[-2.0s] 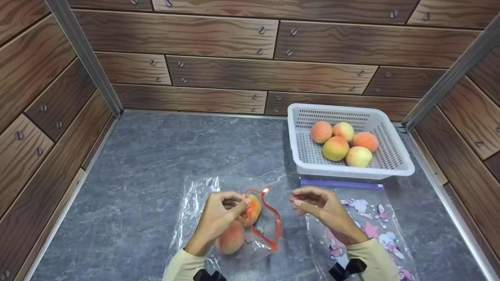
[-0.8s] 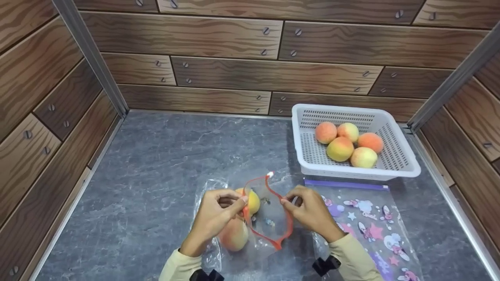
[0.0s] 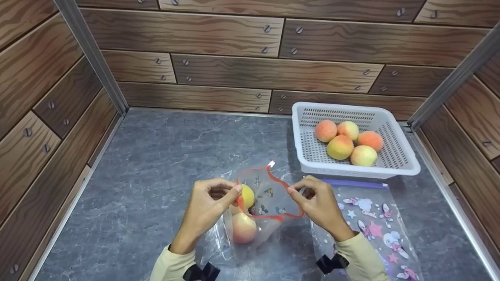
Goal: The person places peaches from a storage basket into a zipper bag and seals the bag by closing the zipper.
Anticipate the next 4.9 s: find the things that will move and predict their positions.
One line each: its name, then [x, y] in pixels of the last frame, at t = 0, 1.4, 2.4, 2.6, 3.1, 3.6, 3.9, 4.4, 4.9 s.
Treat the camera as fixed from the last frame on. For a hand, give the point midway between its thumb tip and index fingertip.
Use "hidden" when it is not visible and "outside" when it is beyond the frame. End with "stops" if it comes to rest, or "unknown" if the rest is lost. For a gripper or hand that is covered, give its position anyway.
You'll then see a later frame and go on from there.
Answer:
reddish peach: [243, 228] [216, 233] stops
left hand: [249, 191] [263, 192] [260, 194] stops
right hand: [294, 193] [304, 195] [347, 138] [344, 147] [339, 152] [338, 154] [337, 154] [339, 152] [344, 145]

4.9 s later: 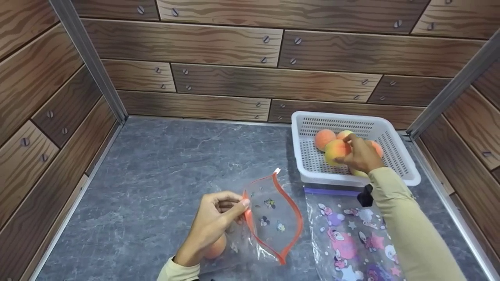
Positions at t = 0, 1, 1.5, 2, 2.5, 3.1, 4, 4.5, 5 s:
large yellow peach: [337, 153] [331, 155] [318, 169] [304, 181] [294, 192] [286, 198] [238, 237] stops
right hand: [344, 154] [344, 162] [334, 176] [321, 187] [312, 195] [305, 201] [312, 195] [325, 178] [354, 153]

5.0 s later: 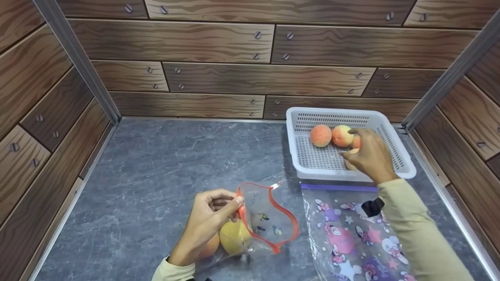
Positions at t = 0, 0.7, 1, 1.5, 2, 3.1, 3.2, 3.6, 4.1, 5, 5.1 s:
pale yellow and pink peach: [355, 161] [357, 160] [356, 159] [354, 160] [353, 161] [356, 149] [355, 147] [344, 148] [329, 166] [293, 192] [291, 193]
right hand: [349, 148] [361, 161] [361, 161] [358, 161] [355, 163] [362, 150] [362, 148] [354, 153] [345, 172] [312, 196] [310, 197]

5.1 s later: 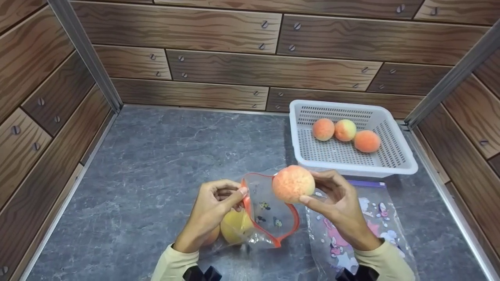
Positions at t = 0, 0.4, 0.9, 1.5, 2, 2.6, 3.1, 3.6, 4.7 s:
pale yellow and pink peach: [293, 184] [283, 192] [275, 196] [268, 217] stops
right hand: [312, 189] [301, 197] [292, 201] [301, 195] [330, 174] [347, 133] [336, 128] [331, 138] [328, 133]

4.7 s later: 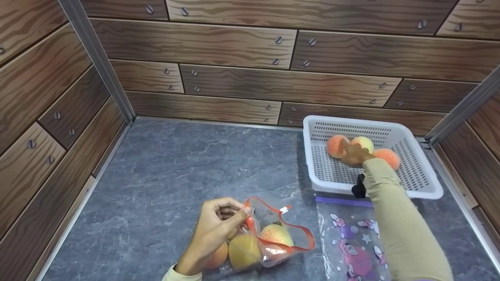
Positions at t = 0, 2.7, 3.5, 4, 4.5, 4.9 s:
pink-orange peach: [338, 146] hidden [348, 171] [325, 197] [297, 217] [288, 222]

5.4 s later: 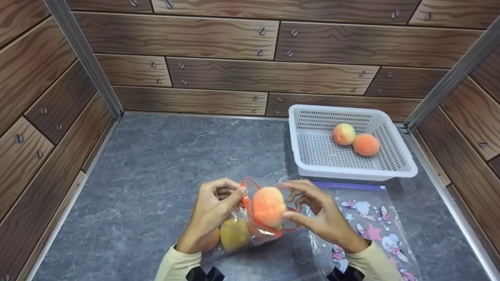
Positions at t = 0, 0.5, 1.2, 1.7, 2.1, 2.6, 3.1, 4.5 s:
clear zipper bag with red zipper: [250, 222] [252, 222] [251, 222] [251, 222] [250, 220] [249, 214] [252, 211] [255, 208]
reddish peach: [209, 239] [209, 239] [209, 239] [209, 239] [209, 239] [208, 236] [218, 233] [234, 238]
large yellow peach: [235, 234] [235, 234] [235, 234] [235, 234] [235, 234] [237, 231] [245, 228] [257, 223]
pale yellow and pink peach: [262, 226] [262, 226] [262, 226] [262, 226] [262, 226] [260, 217] [259, 203] [241, 202]
pink-orange peach: [269, 207] [274, 221] [275, 221] [275, 221] [275, 222] [283, 220] [267, 221] [276, 205]
left hand: [253, 194] [254, 193] [254, 193] [254, 193] [251, 194] [243, 192] [239, 190] [239, 195]
right hand: [290, 201] [304, 199] [300, 212] [293, 211] [295, 209] [295, 199] [297, 188] [291, 171]

